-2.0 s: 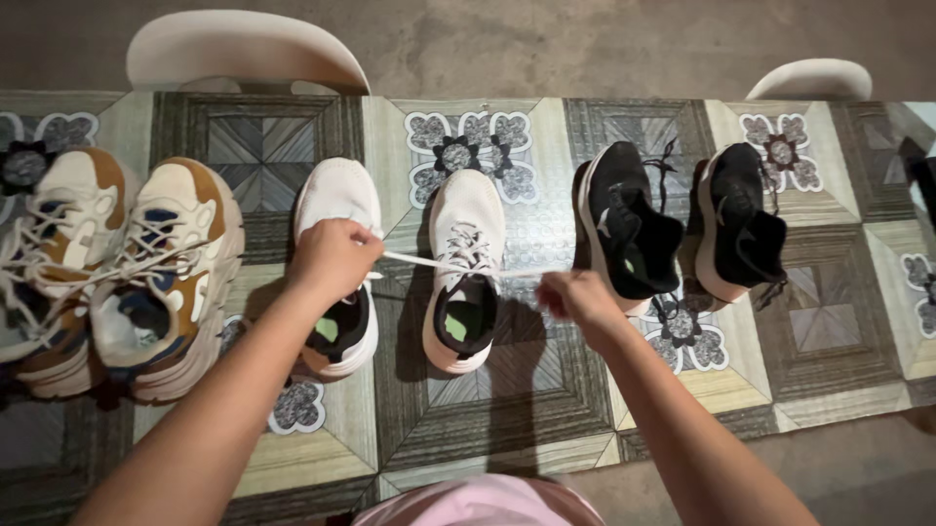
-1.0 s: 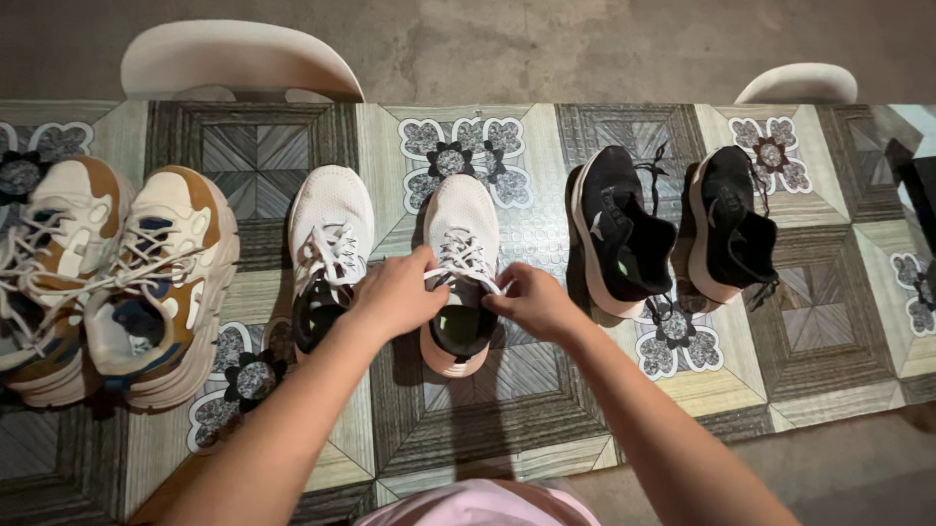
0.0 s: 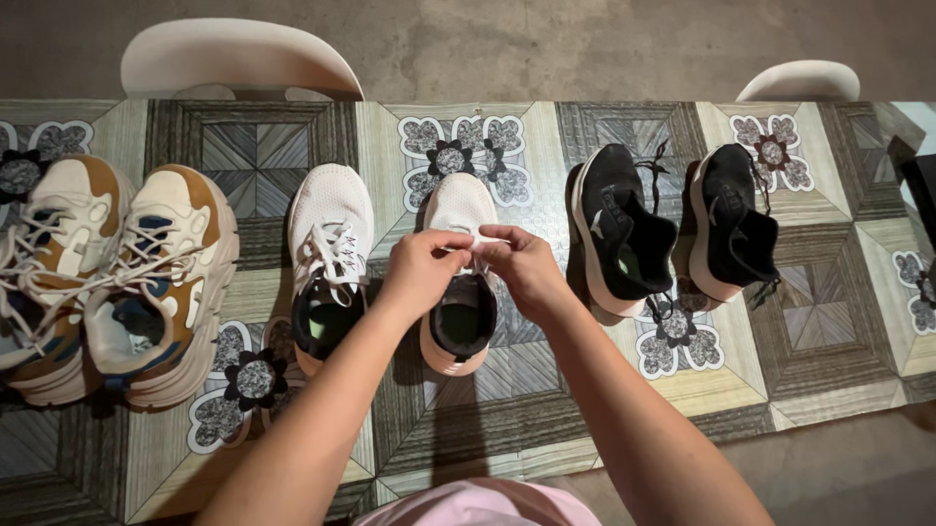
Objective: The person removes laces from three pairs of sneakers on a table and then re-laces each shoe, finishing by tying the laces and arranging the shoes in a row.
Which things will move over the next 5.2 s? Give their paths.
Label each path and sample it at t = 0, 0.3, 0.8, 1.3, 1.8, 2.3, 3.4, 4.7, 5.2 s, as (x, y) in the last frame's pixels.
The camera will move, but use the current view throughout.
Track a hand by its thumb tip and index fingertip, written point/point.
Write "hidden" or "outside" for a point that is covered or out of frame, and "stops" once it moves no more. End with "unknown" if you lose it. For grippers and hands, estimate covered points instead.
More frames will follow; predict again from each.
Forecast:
white sneaker with green insole: (461, 275) (461, 275) (461, 275) (461, 275) (461, 275) (461, 275) (384, 273) (425, 292) (425, 292)
white sneaker with green insole: (331, 267) (331, 267) (331, 267) (331, 267) (331, 267) (331, 267) (300, 269) (316, 288) (316, 288)
white shoelace: (471, 254) (469, 249) (468, 259) (469, 255) (462, 262) (462, 262) (400, 270) stops
black sneaker with white sole: (623, 229) (623, 229) (623, 229) (623, 229) (623, 229) (623, 229) (623, 229) (638, 253) (619, 270)
black shoelace: hidden hidden hidden hidden hidden hidden hidden (667, 166) (646, 208)
left hand: (468, 254)/(472, 238) (467, 244)/(454, 239) (461, 260)/(467, 255) (471, 258)/(484, 258) (428, 263)/(425, 266) (425, 272)/(422, 266) (288, 274)/(267, 247) (589, 273)/(577, 248) (593, 268)/(586, 246)
right hand: (485, 245)/(481, 235) (482, 249)/(471, 247) (474, 259)/(469, 262) (475, 268)/(482, 264) (511, 269)/(509, 275) (510, 281)/(513, 266) (434, 309)/(433, 288) (660, 165)/(668, 144) (649, 186)/(642, 176)

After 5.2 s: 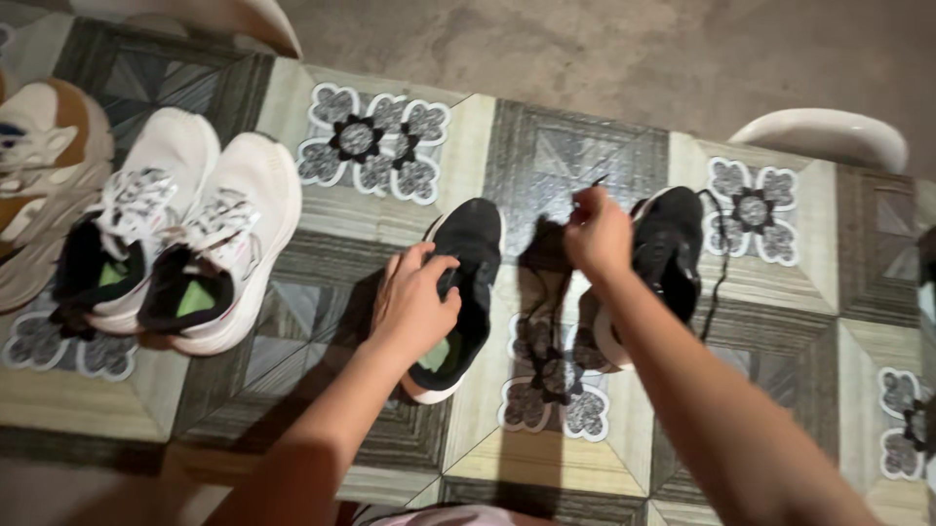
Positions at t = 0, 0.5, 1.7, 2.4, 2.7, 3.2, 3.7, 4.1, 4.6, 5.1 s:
black sneaker with white sole: (455, 298) (448, 318) (447, 335) (444, 328) (444, 327) (452, 325) (454, 323) (451, 317) (441, 345) (441, 345)
black shoelace: (573, 241) (544, 337) (560, 316) (555, 321) (553, 321) (547, 317) (429, 255) (358, 237) (399, 273) (501, 259)
left hand: (455, 291)/(455, 266) (470, 286)/(471, 280) (462, 281)/(458, 278) (448, 291)/(437, 262) (447, 289)/(437, 266) (429, 271)/(436, 265) (179, 195)/(158, 169) (55, 180)/(50, 177) outside (523, 185)/(523, 180)
right hand: (579, 217)/(577, 205) (504, 270)/(504, 274) (473, 294)/(476, 281) (460, 285)/(465, 281) (457, 277)/(465, 281) (457, 285)/(467, 269) (476, 291)/(481, 268) (475, 280)/(485, 263) (545, 269)/(545, 259) (566, 209)/(548, 200)

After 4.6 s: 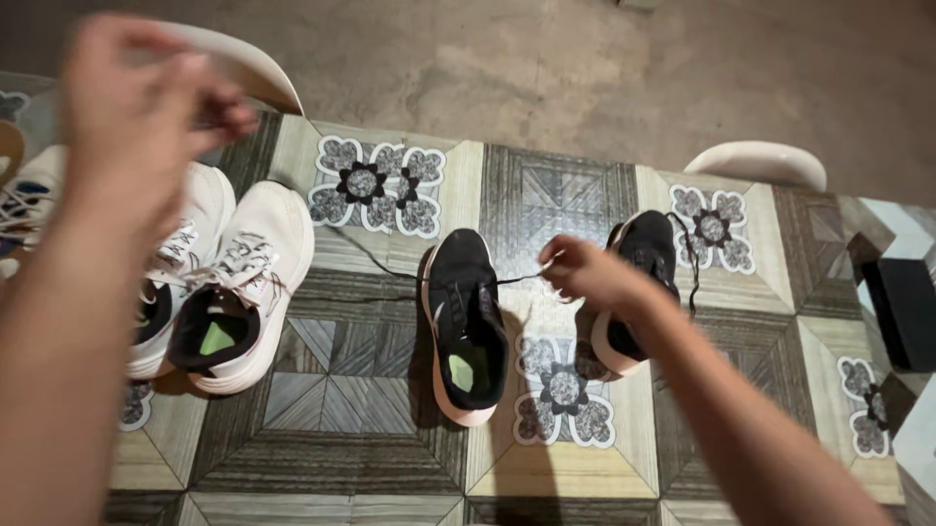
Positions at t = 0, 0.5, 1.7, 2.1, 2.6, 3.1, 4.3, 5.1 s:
black sneaker with white sole: (464, 324) (464, 324) (466, 332) (464, 332) (477, 338) (472, 333) (480, 325) (477, 320)
black shoelace: (424, 279) (522, 246) (531, 240) (517, 239) (539, 221) (563, 221) (476, 286) (469, 286)
left hand: (190, 62)/(167, 40) (537, 185)/(534, 183) (491, 294)/(487, 280) (481, 287)/(484, 273) (482, 307)/(466, 275) (478, 314)/(468, 285) (475, 300)/(462, 291) (462, 290)/(461, 286)
right hand: (541, 274)/(540, 266) (568, 203)/(551, 200) (552, 168)/(540, 177) (522, 151)/(510, 155) (561, 121)/(549, 125) (610, 113)/(594, 117) (488, 302)/(488, 300) (476, 300)/(478, 296)

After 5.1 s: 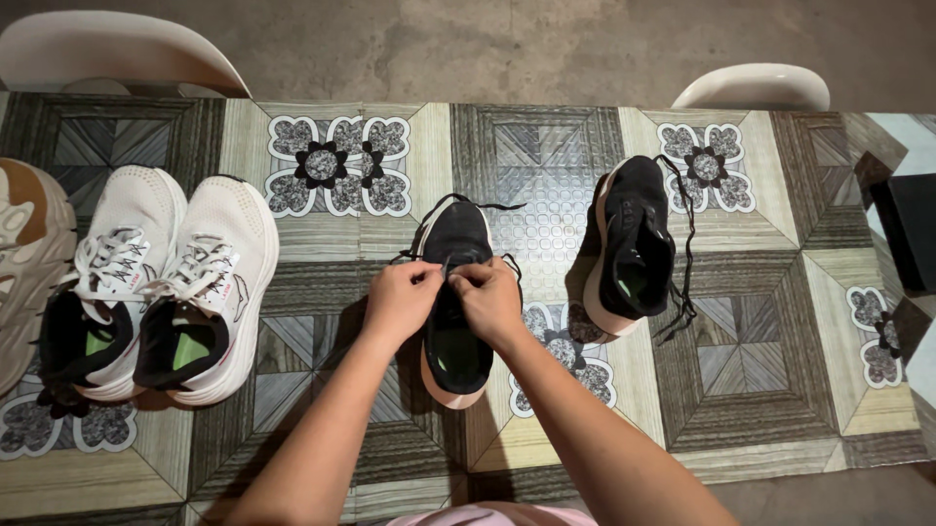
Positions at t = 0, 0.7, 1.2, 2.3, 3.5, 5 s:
black shoelace: (445, 266) (444, 268) (437, 264) (458, 270) stops
left hand: (436, 272)/(436, 266) (435, 271)/(436, 266) (394, 250)/(393, 252) (477, 288)/(475, 289) (466, 287)/(459, 278) (435, 301)/(426, 294)
right hand: (454, 280)/(456, 275) (453, 281)/(455, 277) (462, 298)/(491, 277) (500, 282)/(488, 290) (485, 284)/(480, 288) (568, 217)/(566, 206)

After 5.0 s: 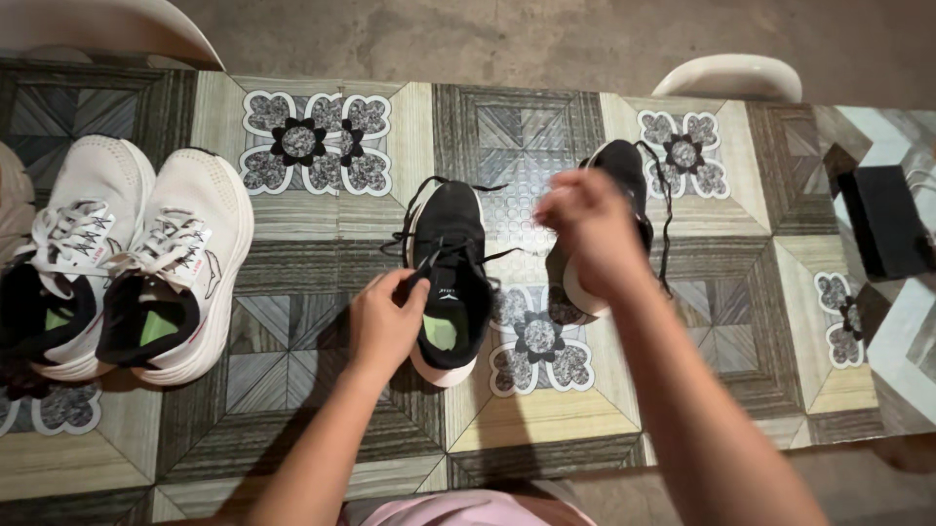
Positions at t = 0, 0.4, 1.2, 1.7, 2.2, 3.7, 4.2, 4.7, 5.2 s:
black shoelace: (450, 251) (440, 248) (436, 254) (404, 244) (442, 246) (457, 266) (457, 257) (433, 239) (382, 233)
left hand: (421, 278)/(412, 272) (417, 277)/(414, 267) (425, 260)/(429, 263) (260, 192)/(274, 192) (414, 252)/(421, 234) (415, 293)/(395, 265) (427, 247)/(420, 219) (355, 204)/(360, 201) (124, 165)/(141, 184)
right hand: (556, 195)/(555, 184) (441, 264)/(444, 266) (441, 269)/(445, 261) (482, 293)/(501, 282) (492, 286)/(486, 282) (549, 261)/(537, 268) (526, 252)/(528, 256) (473, 255)/(489, 258) (475, 257)/(486, 264)

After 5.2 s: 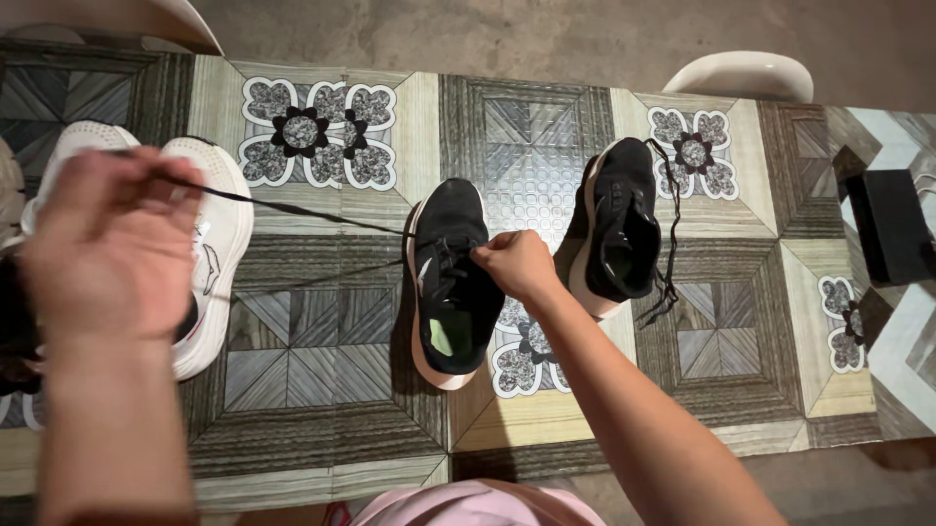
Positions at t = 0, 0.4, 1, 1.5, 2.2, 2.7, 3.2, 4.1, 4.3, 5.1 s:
black shoelace: (388, 231) (455, 245) (469, 254) (472, 254) (483, 241) (478, 259) (442, 251) (439, 253) (404, 250) (445, 256)
left hand: (116, 154)/(134, 174) (451, 244)/(448, 235) (463, 248)/(463, 248) (465, 245)/(460, 250) (454, 258)/(418, 242) (440, 248)/(431, 249) (431, 249)/(427, 253) (372, 224)/(374, 222) (237, 168)/(245, 176) (406, 244)/(413, 232)
right hand: (477, 255)/(487, 261) (483, 247)/(482, 257) (488, 247)/(484, 255) (486, 252)/(481, 255) (595, 165)/(580, 183) (570, 193)/(561, 169) (448, 266)/(451, 259) (474, 281)/(489, 256) (475, 280)/(493, 257) (499, 266)/(501, 267)

